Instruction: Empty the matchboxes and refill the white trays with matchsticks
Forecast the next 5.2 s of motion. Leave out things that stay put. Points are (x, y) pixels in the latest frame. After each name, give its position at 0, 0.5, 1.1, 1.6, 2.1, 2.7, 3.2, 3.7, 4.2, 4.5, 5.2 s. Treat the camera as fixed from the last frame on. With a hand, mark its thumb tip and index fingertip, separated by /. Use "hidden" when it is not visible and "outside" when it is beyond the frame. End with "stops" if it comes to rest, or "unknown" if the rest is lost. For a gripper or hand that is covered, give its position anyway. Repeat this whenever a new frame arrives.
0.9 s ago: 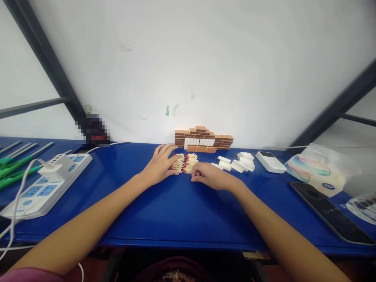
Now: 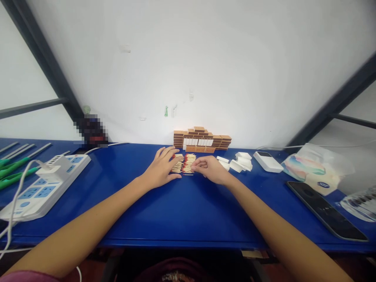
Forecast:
left hand: (181, 176)/(185, 158) (180, 174)/(184, 156) (178, 169)/(180, 157) (179, 168)/(182, 155) (178, 169)/(181, 156) (179, 171)/(182, 159) (178, 171)/(183, 158) (179, 170)/(183, 158) (178, 171)/(182, 162) (183, 174)/(176, 174) (185, 186)/(174, 186)
right hand: (190, 167)/(193, 170) (190, 175)/(192, 176) (190, 171)/(195, 174) (190, 169)/(193, 171) (190, 170)/(193, 172) (192, 171)/(194, 172) (192, 169)/(191, 171) (191, 169)/(193, 171) (192, 170)/(192, 170) (190, 174)/(193, 175) (192, 177)/(195, 178)

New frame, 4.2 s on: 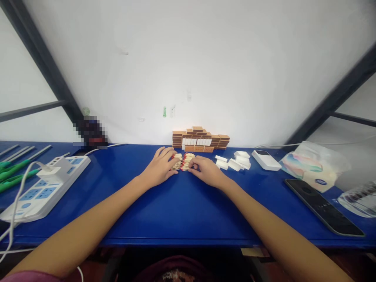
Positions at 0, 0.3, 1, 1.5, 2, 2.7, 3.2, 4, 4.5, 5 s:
white matchbox tray: hidden hidden (214, 165) (212, 167) (224, 151) hidden hidden hidden hidden hidden
left hand: (177, 171)/(181, 161) (181, 174)/(175, 174) (184, 185)/(173, 186) (184, 185)/(174, 186) (184, 185)/(174, 185) (184, 185)/(173, 186) (184, 183)/(175, 184) (179, 140)/(171, 133) (179, 145)/(172, 133) (178, 146)/(177, 133)
right hand: (190, 170)/(191, 170) (189, 173)/(192, 174) (191, 176)/(194, 178) (211, 172)/(213, 167) (221, 155)/(226, 152) (225, 150)/(226, 150) (227, 154)/(226, 154) (209, 154)/(209, 157) stops

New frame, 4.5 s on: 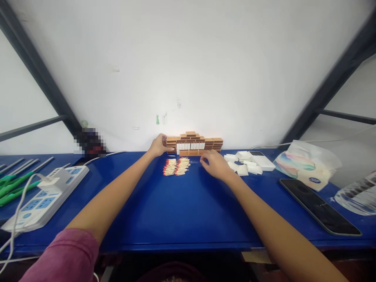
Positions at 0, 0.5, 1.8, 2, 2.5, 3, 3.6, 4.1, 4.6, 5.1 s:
orange matchbox sleeve: hidden hidden hidden hidden hidden hidden (178, 180) (200, 169) (195, 175) (185, 171)
orange matchbox sleeve: hidden hidden hidden hidden hidden hidden hidden (202, 173) (203, 183) (203, 183)
orange matchbox: hidden hidden hidden (166, 146) (165, 183) (168, 183) (167, 186) (161, 190) stops
orange matchbox: hidden hidden hidden (166, 141) (166, 180) (167, 180) (166, 183) (159, 177) (151, 181) (151, 181)
left hand: (174, 150)/(167, 140) (173, 152)/(171, 139) (168, 153)/(168, 146) (162, 155)/(161, 147) (160, 194)/(167, 176) (164, 191)/(171, 167) (167, 196)/(176, 164) (159, 183)/(163, 170) (170, 168)/(171, 164) (180, 181)/(181, 165)
right hand: (202, 160)/(202, 163) (202, 161)/(201, 163) (202, 161)/(201, 163) (201, 160)/(201, 163) (168, 187)/(169, 172) (163, 191)/(165, 176) (176, 189)/(174, 182) (196, 178)/(201, 177) (196, 164)/(201, 171) (190, 176)/(189, 173)

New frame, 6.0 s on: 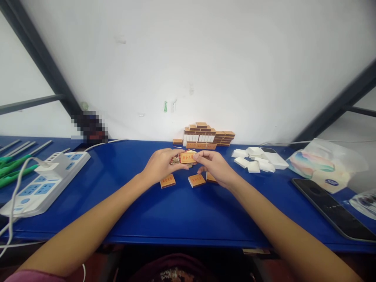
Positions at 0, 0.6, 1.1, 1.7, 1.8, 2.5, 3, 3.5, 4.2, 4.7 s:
orange matchbox sleeve: (188, 157) (230, 133) (227, 129) (228, 133) stops
orange matchbox sleeve: (211, 178) (211, 178) (211, 178) (211, 178) (211, 178) (211, 178) (211, 178) (211, 178) (211, 178) (193, 161)
white matchbox tray: (176, 159) (178, 151) (177, 152) (182, 147) (183, 147) (179, 148) (182, 145) (218, 131) (235, 142) hidden
left hand: (189, 169)/(187, 153) (178, 157)/(177, 147) (177, 158)/(176, 148) (183, 152)/(185, 142) (182, 152)/(185, 142) (174, 148)/(177, 146) (175, 146)/(180, 142) (172, 148)/(174, 145) (175, 156)/(178, 156) (192, 172)/(192, 153)
right hand: (192, 155)/(192, 160) (232, 134)/(234, 136) (223, 128)/(227, 132) (184, 144)/(187, 151) (184, 144)/(187, 150) (182, 153)/(183, 152) (187, 147)/(186, 145) (220, 131)/(221, 133) (230, 150)/(233, 147) (197, 167)/(195, 158)

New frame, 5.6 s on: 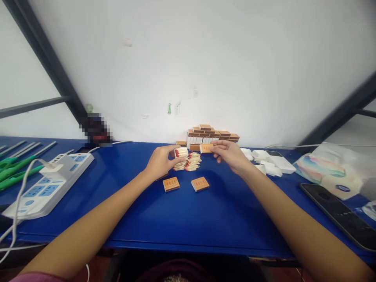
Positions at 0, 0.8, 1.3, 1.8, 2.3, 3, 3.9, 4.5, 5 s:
orange matchbox sleeve: (206, 148) (238, 134) (235, 133) stops
white matchbox tray: (182, 152) (180, 152) (180, 153) (181, 153) (180, 154) (183, 150) (195, 149) stops
right hand: (208, 149)/(210, 145) (239, 134)/(241, 134) (233, 137)/(239, 136) (232, 137)/(238, 136) (232, 140)/(238, 137) (187, 145)/(190, 154) (198, 145)/(201, 152) (197, 149)/(198, 151) (200, 152)/(199, 152)

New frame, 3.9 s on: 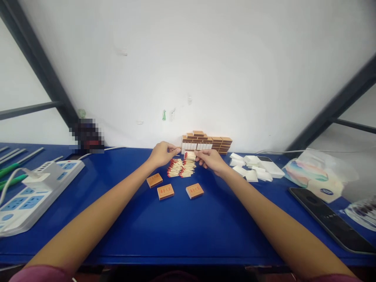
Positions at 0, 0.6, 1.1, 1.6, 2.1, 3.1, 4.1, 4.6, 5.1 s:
orange matchbox: (194, 191) (194, 191) (194, 191) (194, 191) (194, 191) (194, 191) (179, 169) (179, 169) (182, 171)
right hand: (192, 152)/(196, 159) (192, 156)/(193, 158) (195, 159)/(194, 159) (196, 157)/(194, 157) (197, 156)/(196, 155) (210, 167)/(214, 170) (194, 162)/(194, 161) (191, 162)/(189, 163) (188, 165)/(193, 173)

